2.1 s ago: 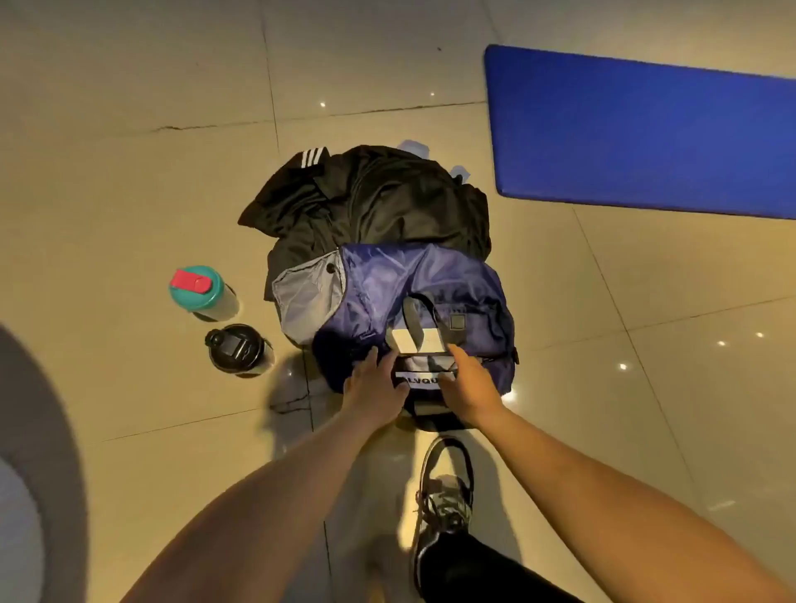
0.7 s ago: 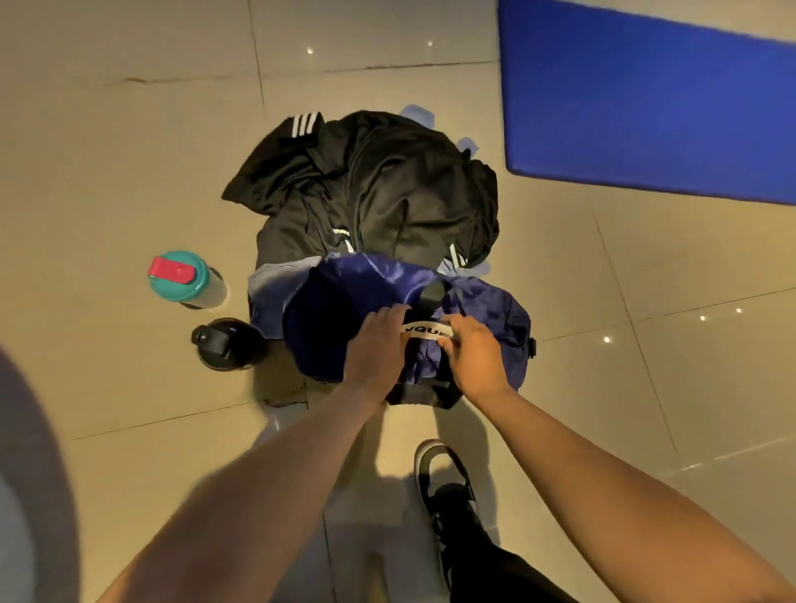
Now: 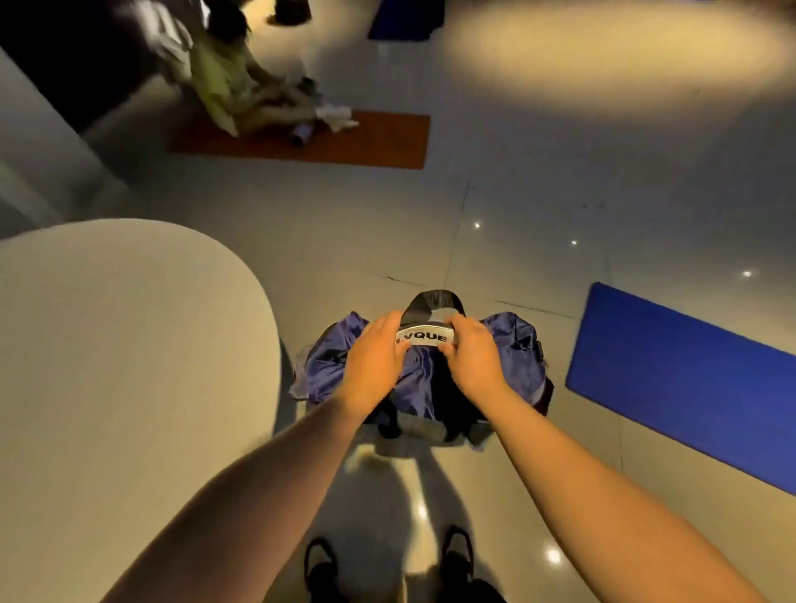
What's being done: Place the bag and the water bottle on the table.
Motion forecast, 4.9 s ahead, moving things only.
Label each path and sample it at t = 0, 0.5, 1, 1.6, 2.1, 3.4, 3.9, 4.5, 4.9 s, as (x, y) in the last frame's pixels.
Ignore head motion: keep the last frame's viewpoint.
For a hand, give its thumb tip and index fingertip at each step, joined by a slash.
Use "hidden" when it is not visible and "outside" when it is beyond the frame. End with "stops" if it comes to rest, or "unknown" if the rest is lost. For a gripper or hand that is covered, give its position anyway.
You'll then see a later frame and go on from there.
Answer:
purple duffel bag: (423, 370) (165, 326) (42, 525) (91, 513) (63, 493) hidden hidden hidden hidden
shaker bottle with black lid: (385, 426) (385, 426) (385, 426) (385, 426) (385, 426) (385, 426) (390, 426) (400, 391) (401, 392)
left hand: (406, 340)/(405, 323) (98, 305)/(88, 286) (15, 505)/outside (110, 546)/(72, 528) (46, 505)/(16, 479) (376, 422)/(372, 405) (379, 430)/(380, 415) (385, 389)/(382, 365) (386, 400)/(383, 380)
right hand: (445, 347)/(442, 330) (164, 290)/(157, 280) (80, 467)/(88, 444) (124, 524)/(108, 479) (97, 493)/(91, 461) (393, 435)/(398, 412) (383, 439)/(391, 415) (394, 399)/(400, 378) (396, 401)/(402, 379)

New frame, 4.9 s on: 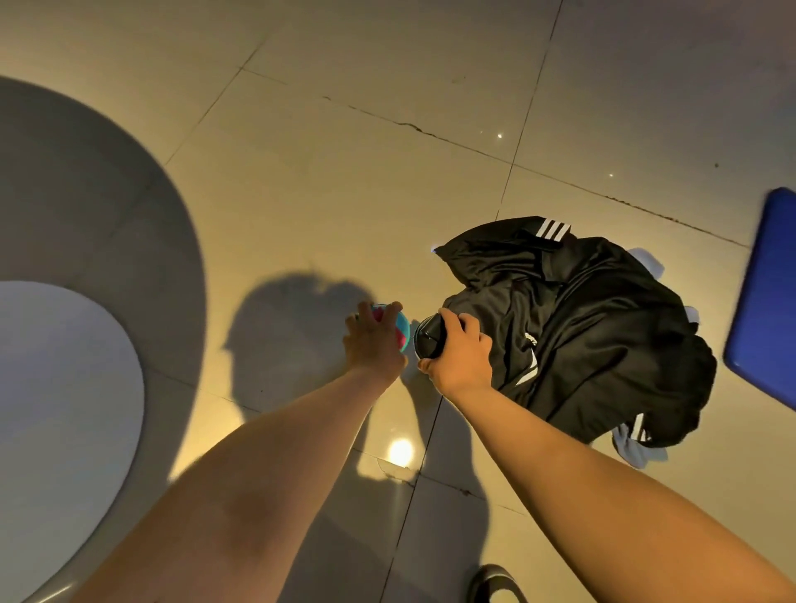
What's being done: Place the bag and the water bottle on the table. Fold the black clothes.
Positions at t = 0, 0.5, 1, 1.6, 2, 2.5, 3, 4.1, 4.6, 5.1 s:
shaker bottle with black lid: (430, 339) (540, 309) hidden hidden hidden hidden hidden hidden hidden hidden
bundle of black and blue clothes: (572, 329) (572, 329) (572, 329) (572, 329) (572, 329) (572, 329) (572, 329) (562, 328) (570, 338) (592, 343)
black T-shirt with white stripes: (616, 338) (616, 338) (616, 338) (616, 338) (616, 338) (616, 338) (616, 338) (605, 348) (609, 355) (622, 358)

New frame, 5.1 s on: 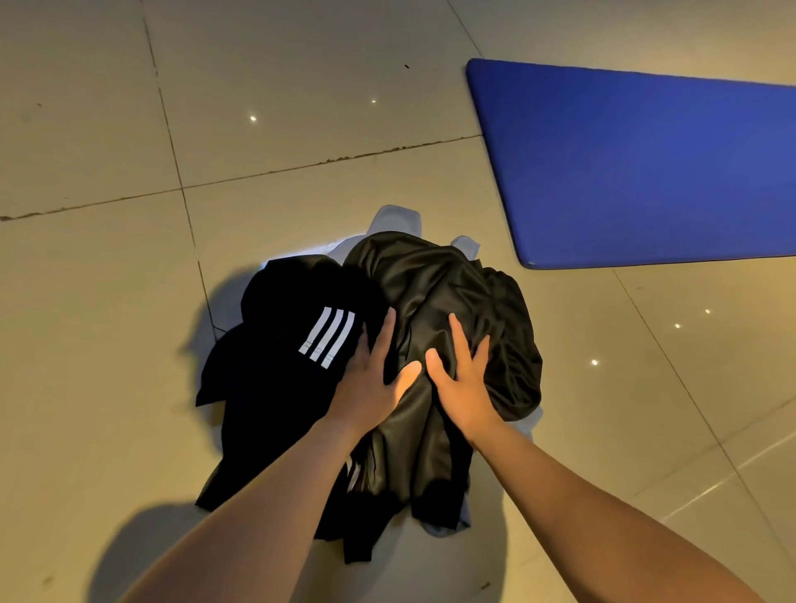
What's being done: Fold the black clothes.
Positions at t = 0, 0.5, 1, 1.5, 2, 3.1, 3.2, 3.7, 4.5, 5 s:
bundle of black and blue clothes: (379, 379) (403, 395) hidden hidden hidden hidden hidden hidden hidden hidden
black T-shirt with white stripes: (429, 354) (441, 367) (674, 527) hidden hidden hidden hidden hidden hidden hidden
left hand: (418, 360)/(390, 308) (425, 367)/(417, 323) unknown
right hand: (427, 348)/(453, 311) (452, 364)/(457, 322) unknown

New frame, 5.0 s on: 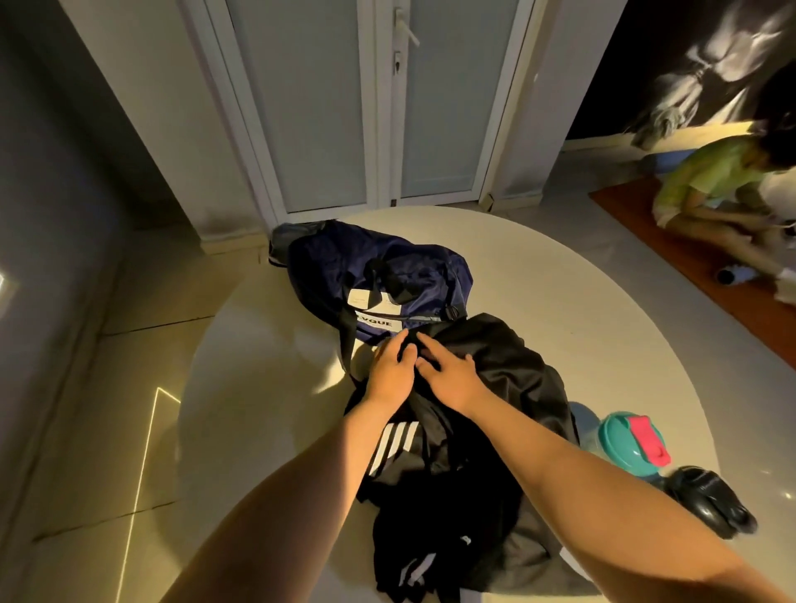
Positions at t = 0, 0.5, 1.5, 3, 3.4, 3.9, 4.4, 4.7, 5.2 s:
purple duffel bag: (373, 279) (373, 279) (365, 278) hidden (357, 281) stops
bundle of black and blue clothes: (463, 448) (456, 420) (455, 427) outside stops
black T-shirt with white stripes: (498, 404) (505, 388) (503, 397) (505, 435) (505, 435) (511, 446) (499, 461) (496, 445) (496, 394)
left hand: (411, 343)/(407, 327) (406, 334)/(407, 319) (414, 340)/(408, 315) outside outside outside/(468, 568) (413, 582)/(414, 546) (446, 535)/(434, 486) (444, 444)/(437, 413)
right hand: (421, 357)/(420, 335) (424, 337)/(427, 314) (432, 314)/(434, 304) outside outside outside (458, 596)/(451, 566) (479, 554)/(502, 513) (469, 460)/(477, 430)

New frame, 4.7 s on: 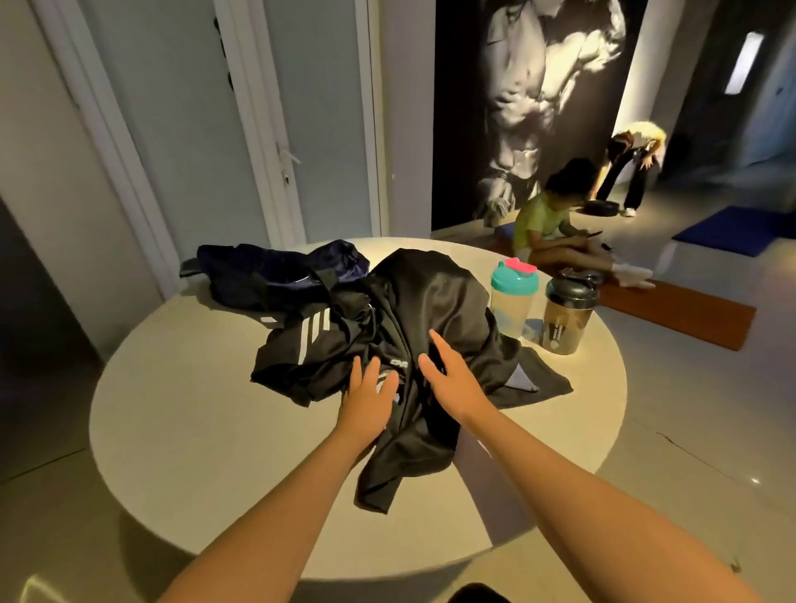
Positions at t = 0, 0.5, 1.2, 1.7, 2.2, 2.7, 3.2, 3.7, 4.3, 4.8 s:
black T-shirt with white stripes: (429, 348) (420, 324) (410, 336) (424, 357) (404, 408) (401, 406) (401, 448) (399, 455) (389, 474) (376, 501)
left hand: (395, 374)/(376, 355) (375, 321)/(364, 310) (372, 346)/(384, 363) (421, 405)/(417, 400) (399, 455)/(392, 444) (384, 445)/(378, 444) (377, 509)/(373, 479) (328, 471)/(323, 532) (354, 465)/(335, 435) (335, 443)/(312, 418)
right hand: (421, 356)/(431, 330) (400, 328)/(402, 313) (415, 340)/(409, 336) (445, 395)/(452, 368) (435, 444)/(438, 413) (417, 463)/(418, 436) (420, 428)/(440, 469) (450, 438)/(444, 435) (425, 463)/(429, 425) (404, 450)/(398, 442)

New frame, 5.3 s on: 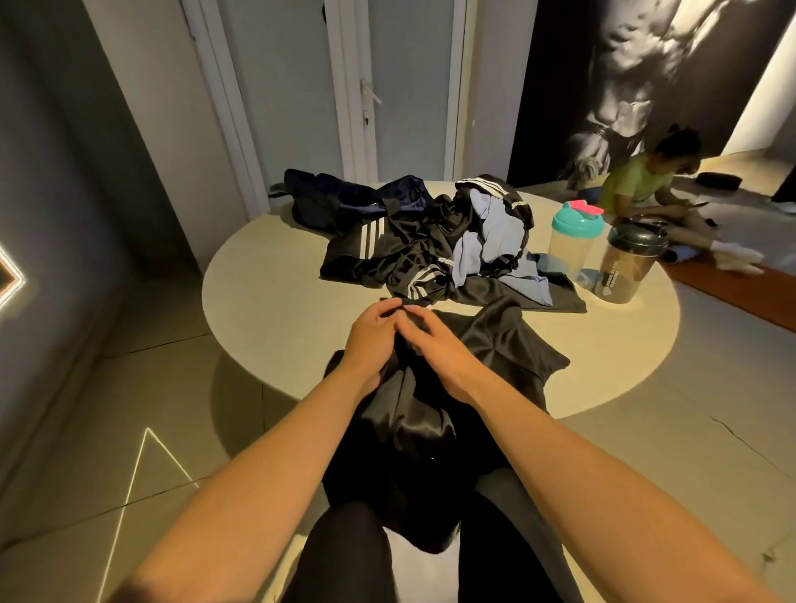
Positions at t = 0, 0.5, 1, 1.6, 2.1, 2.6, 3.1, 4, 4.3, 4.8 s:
black T-shirt with white stripes: (429, 410) (489, 410) (471, 387) (427, 375) (420, 402) (427, 387) (387, 385) (435, 364) (437, 367) (451, 381)
left hand: (399, 313)/(403, 300) (449, 352)/(445, 334) (436, 316)/(437, 303) (338, 285)/(345, 283) (409, 345)/(399, 323) (392, 340)/(381, 323) (385, 344)/(387, 325) (435, 359)/(418, 329) (437, 363)/(428, 351) (446, 414)/(455, 376)
right hand: (395, 316)/(396, 311) (522, 335)/(512, 319) (485, 309)/(484, 294) (491, 306)/(483, 285) (442, 350)/(423, 335) (429, 359)/(434, 339) (417, 360)/(419, 340) (519, 353)/(507, 334) (469, 383)/(464, 365) (485, 381)/(484, 379)

